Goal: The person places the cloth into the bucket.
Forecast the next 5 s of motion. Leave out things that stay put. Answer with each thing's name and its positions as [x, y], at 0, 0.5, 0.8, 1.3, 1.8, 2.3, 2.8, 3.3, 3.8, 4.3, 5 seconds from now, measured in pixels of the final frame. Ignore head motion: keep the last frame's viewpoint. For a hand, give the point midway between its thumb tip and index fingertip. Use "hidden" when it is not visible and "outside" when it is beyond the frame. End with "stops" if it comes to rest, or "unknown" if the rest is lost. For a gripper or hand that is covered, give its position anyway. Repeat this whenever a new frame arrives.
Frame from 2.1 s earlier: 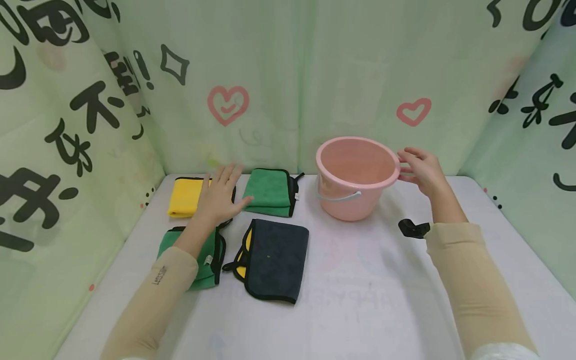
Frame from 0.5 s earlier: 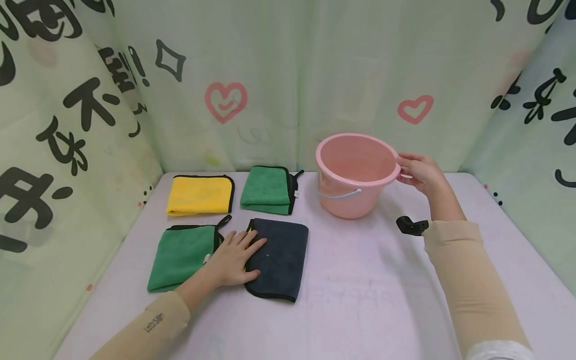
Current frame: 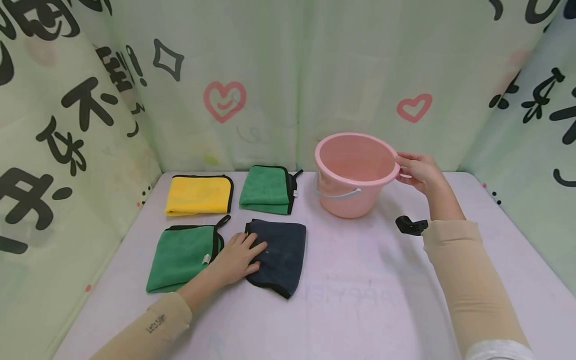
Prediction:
dark gray cloth: [275, 256] [276, 256] [278, 255] [285, 238] [299, 182] [331, 150] [352, 148] [361, 153] [365, 158] [360, 169] [348, 168]
left hand: [272, 252] [272, 251] [273, 248] [280, 227] [291, 174] [322, 140] [349, 138] [359, 147] [361, 159] [359, 166] [358, 148]

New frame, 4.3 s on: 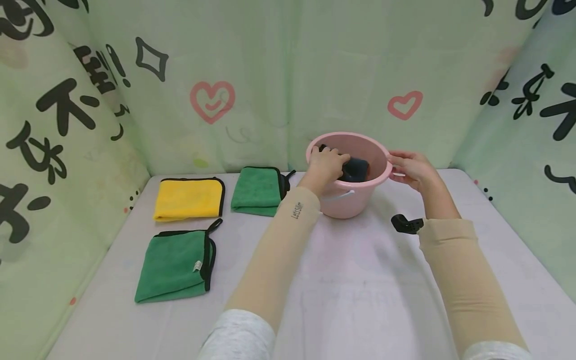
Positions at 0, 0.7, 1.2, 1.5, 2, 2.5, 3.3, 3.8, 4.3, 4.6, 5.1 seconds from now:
dark gray cloth: [353, 169] [341, 171] stops
green cloth: [176, 265] [176, 265] [176, 265] [176, 265] [176, 265] [176, 265] [177, 264] [179, 264] [180, 263] [183, 260] [207, 221]
left hand: [352, 166] [350, 148] [326, 160] [303, 181] [243, 212] [194, 255] [182, 265] [186, 263] [187, 263] [188, 258] [206, 219]

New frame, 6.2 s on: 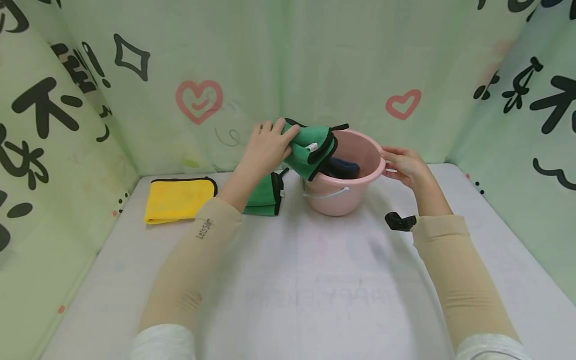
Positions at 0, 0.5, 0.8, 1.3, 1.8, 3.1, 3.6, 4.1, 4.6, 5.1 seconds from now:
green cloth: [308, 149] [337, 152] [347, 156] [350, 161] [347, 165] [336, 162] stops
green cloth: [262, 197] [262, 197] [262, 197] [262, 197] [262, 197] [262, 197] [262, 197] [245, 192] stops
left hand: [300, 139] [334, 137] [346, 144] [352, 151] [350, 160] [272, 157] [256, 184] [259, 190] stops

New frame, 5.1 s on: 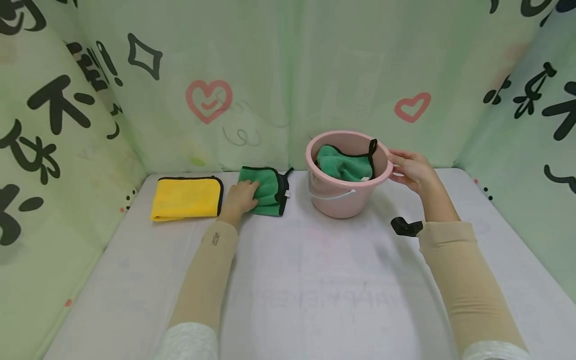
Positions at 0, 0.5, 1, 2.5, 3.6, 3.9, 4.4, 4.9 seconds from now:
green cloth: [262, 190] [263, 190] [268, 187] [353, 160] [352, 166] [353, 166] [353, 167] [344, 162]
left hand: [266, 191] [269, 192] [271, 179] [354, 147] [360, 161] [361, 162] [365, 168] [357, 155]

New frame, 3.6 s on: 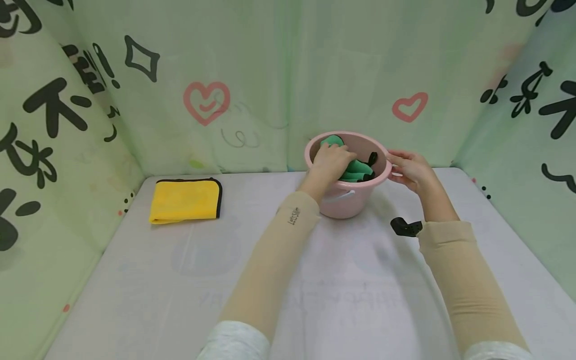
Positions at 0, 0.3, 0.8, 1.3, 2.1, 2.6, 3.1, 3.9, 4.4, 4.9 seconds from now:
yellow cloth: [185, 201] [185, 201] [185, 201] [185, 201] [185, 201] [185, 201] [189, 201] [190, 201] [192, 199] [211, 186]
left hand: [358, 161] [359, 162] [364, 168] [355, 155] [250, 160] [194, 198] [185, 208] [190, 205] [194, 203] [205, 183]

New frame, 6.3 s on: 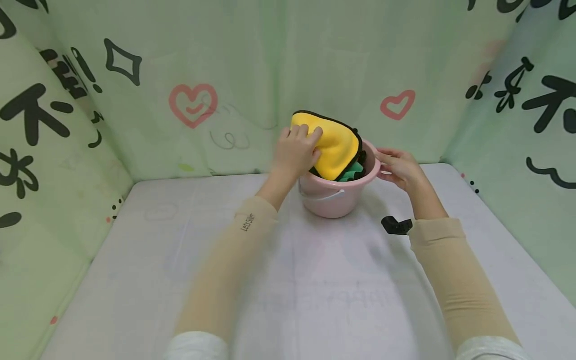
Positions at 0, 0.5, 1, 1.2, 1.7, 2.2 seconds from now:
yellow cloth: [328, 144] [338, 151] [340, 155] stops
left hand: [323, 140] [341, 157] [341, 163] stops

